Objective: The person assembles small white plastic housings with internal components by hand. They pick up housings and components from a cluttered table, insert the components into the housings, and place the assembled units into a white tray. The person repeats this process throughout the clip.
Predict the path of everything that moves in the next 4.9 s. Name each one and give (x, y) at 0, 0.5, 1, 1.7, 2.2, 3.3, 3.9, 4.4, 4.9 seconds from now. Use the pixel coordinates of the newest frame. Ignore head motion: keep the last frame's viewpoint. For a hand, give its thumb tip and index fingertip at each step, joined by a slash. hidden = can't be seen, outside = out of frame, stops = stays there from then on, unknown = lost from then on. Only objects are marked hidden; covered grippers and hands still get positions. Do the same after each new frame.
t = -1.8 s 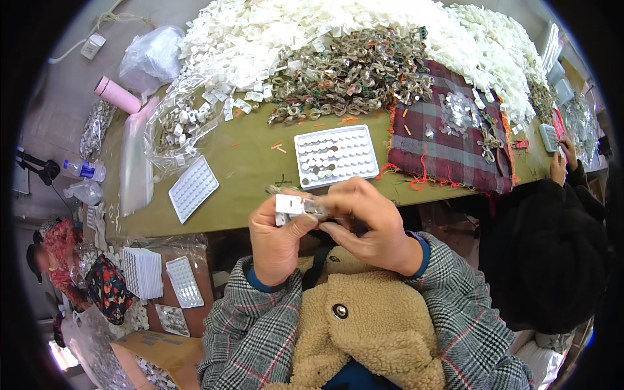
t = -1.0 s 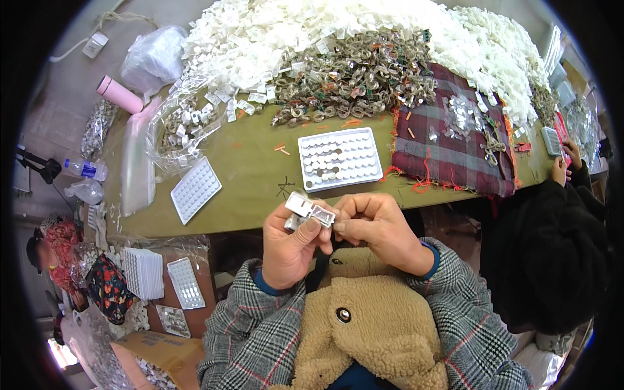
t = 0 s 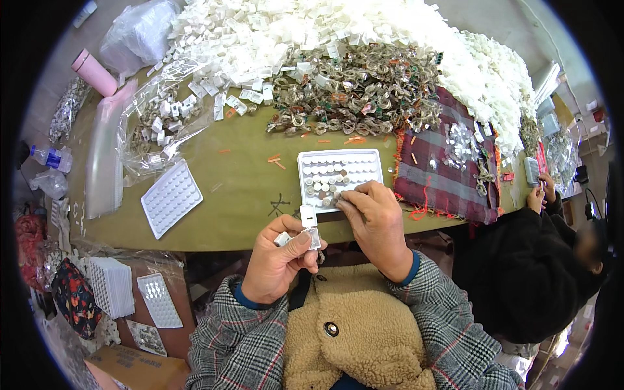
white hinged plastic housing with wire component: (310, 226) (307, 214) (318, 231) (312, 228) (289, 225) (303, 219) (305, 227) (302, 231) (312, 226)
closed white plastic housing: (283, 239) (281, 232) (290, 254) (284, 252) (266, 240) (278, 242) stops
left hand: (301, 232)/(304, 231) (297, 227)/(303, 218) (310, 248)/(317, 239) (308, 246)/(314, 238) (287, 231)/(293, 228) (297, 231)/(307, 231) (303, 240)/(308, 235) (301, 237)/(307, 237) (299, 234)/(307, 235)
right hand: (345, 205)/(348, 197) (350, 207)/(338, 191) (334, 255)/(325, 242) (325, 252)/(322, 243) (320, 215)/(315, 202) (317, 238)/(311, 226) (319, 245)/(314, 239) (351, 202)/(346, 194) (321, 250)/(315, 238)

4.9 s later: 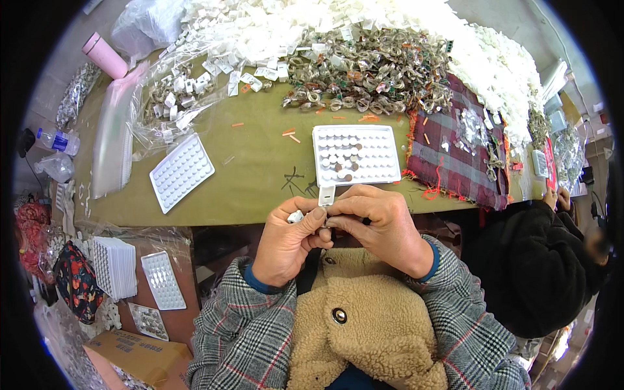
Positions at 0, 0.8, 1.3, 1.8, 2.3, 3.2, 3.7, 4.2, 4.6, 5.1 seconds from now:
white hinged plastic housing with wire component: (327, 199) (332, 183) (370, 206) (351, 204) (347, 197) (354, 201) (344, 201) (325, 210) (326, 197) (338, 206)
closed white plastic housing: (295, 216) (296, 202) (339, 219) (313, 219) (318, 215) (327, 214) (312, 223) (297, 220) (301, 212) (308, 227)
left hand: (313, 207)/(320, 209) (318, 192)/(323, 187) (358, 214)/(364, 215) (333, 211)/(343, 208) (328, 204)/(341, 201) (340, 210)/(351, 199) (334, 220)/(342, 207) (323, 217)/(327, 216) (320, 206)/(327, 200) (327, 220)/(335, 212)
right hand: (335, 224)/(330, 210) (353, 198)/(343, 187) (373, 231)/(370, 220) (360, 227)/(356, 214) (353, 234)/(358, 218) (448, 171)/(450, 169) (355, 219)/(354, 210) (361, 185)/(358, 171) (352, 187)/(354, 179) (348, 224)/(346, 214)

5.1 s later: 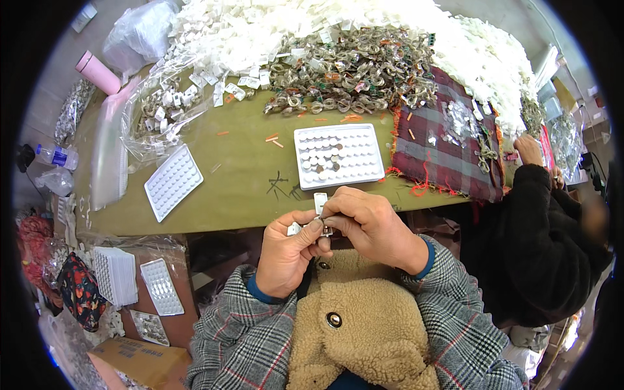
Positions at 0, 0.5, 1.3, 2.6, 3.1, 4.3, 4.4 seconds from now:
white hinged plastic housing with wire component: (321, 207) (321, 212) (343, 227) (371, 227) (369, 227) (360, 222) (362, 223)
closed white plastic housing: (293, 229) (294, 229) (318, 225) (356, 216) (344, 224) (327, 224) (329, 223)
left hand: (311, 221)/(320, 213) (320, 225)/(326, 222) (332, 218)/(341, 225) (366, 215)/(368, 218) (359, 219)/(367, 215) (348, 220)/(356, 213) (350, 220)/(359, 215)
right hand: (332, 224)/(329, 215) (348, 211)/(340, 208) (354, 242)/(363, 237) (447, 160)/(449, 155) (445, 159)/(447, 156) (372, 224)/(374, 214) (373, 222)/(377, 218)

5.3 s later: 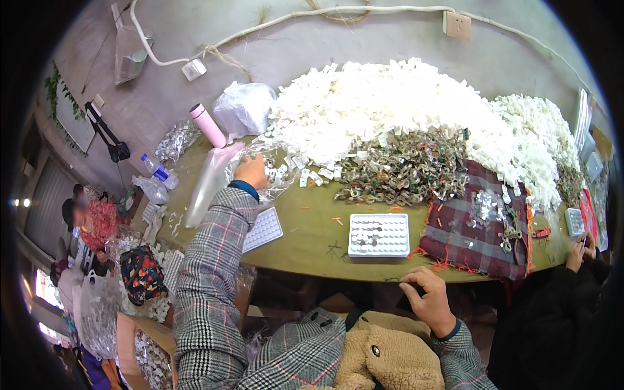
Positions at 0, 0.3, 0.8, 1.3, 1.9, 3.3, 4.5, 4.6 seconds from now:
empty white hinged plastic housing: hidden hidden (337, 191) (320, 214) (329, 218) (336, 238) (365, 269) (365, 268)
coiled wire component: hidden hidden hidden hidden hidden (328, 181) (381, 276) (383, 276)
left hand: (263, 180)/(256, 163) (295, 178)/(293, 173) (328, 207)/(326, 199) (316, 191)/(314, 188) (326, 222)/(321, 217) (342, 243)/(337, 231) (371, 280)/(372, 270) (370, 279)/(372, 269)
right hand: (403, 286)/(406, 282) (403, 283)/(405, 279) (405, 288)/(408, 285) (401, 289)/(403, 285) (398, 288)/(400, 281) (328, 181)/(325, 180) (390, 289)/(390, 280) (394, 285)/(394, 279)

